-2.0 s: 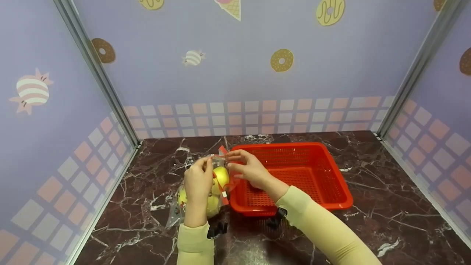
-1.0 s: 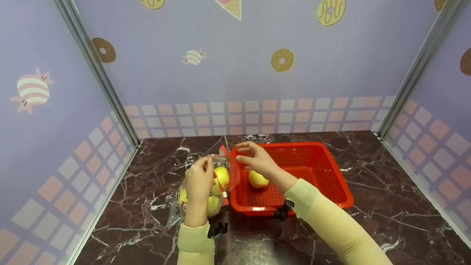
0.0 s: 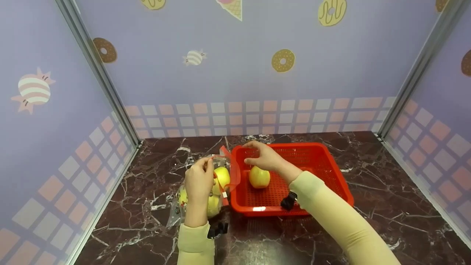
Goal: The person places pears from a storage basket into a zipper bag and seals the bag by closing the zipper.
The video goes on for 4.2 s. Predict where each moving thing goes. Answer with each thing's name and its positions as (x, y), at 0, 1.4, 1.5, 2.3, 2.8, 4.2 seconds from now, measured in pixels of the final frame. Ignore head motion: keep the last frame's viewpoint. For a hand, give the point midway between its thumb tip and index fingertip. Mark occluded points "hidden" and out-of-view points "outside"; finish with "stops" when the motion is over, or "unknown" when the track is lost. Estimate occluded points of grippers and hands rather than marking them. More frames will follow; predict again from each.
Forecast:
yellow pear: (259, 177) (259, 177) (259, 177) (258, 178) (257, 178) (254, 164)
right hand: (241, 151) (246, 171) (246, 171) (250, 177) (250, 178) (247, 163)

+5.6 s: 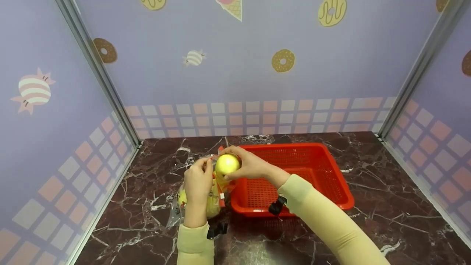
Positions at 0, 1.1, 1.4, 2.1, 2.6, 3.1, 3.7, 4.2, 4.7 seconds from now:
yellow pear: (227, 166) (223, 170) (220, 173) (219, 173) (219, 173) (210, 172) (208, 177) (209, 172) (211, 174)
clear zipper bag with red seal, containing pears: (206, 189) (206, 190) (205, 189) (205, 188) (206, 188) (204, 184) (198, 176) (199, 173) (202, 172)
left hand: (208, 157) (206, 155) (203, 154) (203, 154) (204, 154) (195, 153) (170, 140) (170, 141) (178, 153)
right hand: (220, 164) (217, 168) (216, 163) (238, 170) (233, 178) (226, 174) (212, 151) (209, 143) (212, 146)

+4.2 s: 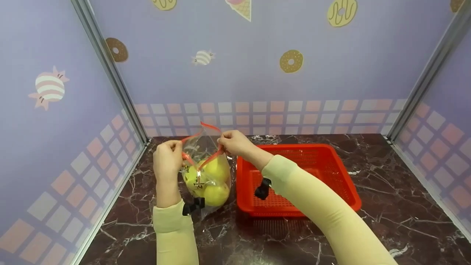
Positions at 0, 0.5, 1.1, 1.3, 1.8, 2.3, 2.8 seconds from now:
yellow pear: (216, 170) (218, 172) (213, 175) (204, 179) (190, 175) (187, 175) (196, 177)
clear zipper bag with red seal, containing pears: (206, 171) (208, 171) (204, 172) (201, 174) (190, 170) (192, 169) (199, 171)
left hand: (178, 139) (186, 151) (192, 167) (179, 161) (158, 152) (152, 147) (151, 156)
right hand: (216, 141) (219, 145) (218, 139) (224, 136) (223, 141) (224, 139) (227, 138)

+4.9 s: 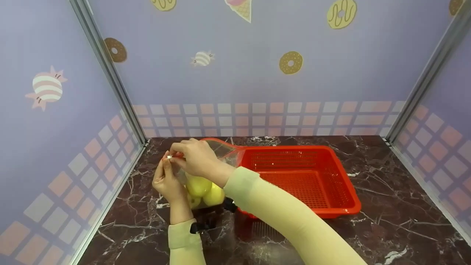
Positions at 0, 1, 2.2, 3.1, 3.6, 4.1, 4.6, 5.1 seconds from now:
left hand: (164, 153) (163, 153) (159, 154) (153, 156) (152, 156) (151, 157) stops
right hand: (169, 155) (176, 154) (185, 155) (202, 152) (210, 149) (219, 147) (229, 144) (232, 142)

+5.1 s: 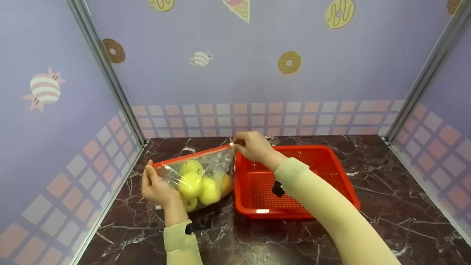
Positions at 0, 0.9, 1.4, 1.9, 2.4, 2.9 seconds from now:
clear zipper bag with red seal, containing pears: (197, 177) (196, 176) (191, 177) (185, 183) (196, 182) (200, 177)
left hand: (147, 160) (154, 158) (196, 153) (210, 150) (183, 162) (191, 159)
right hand: (231, 142) (202, 194) (201, 171) unknown

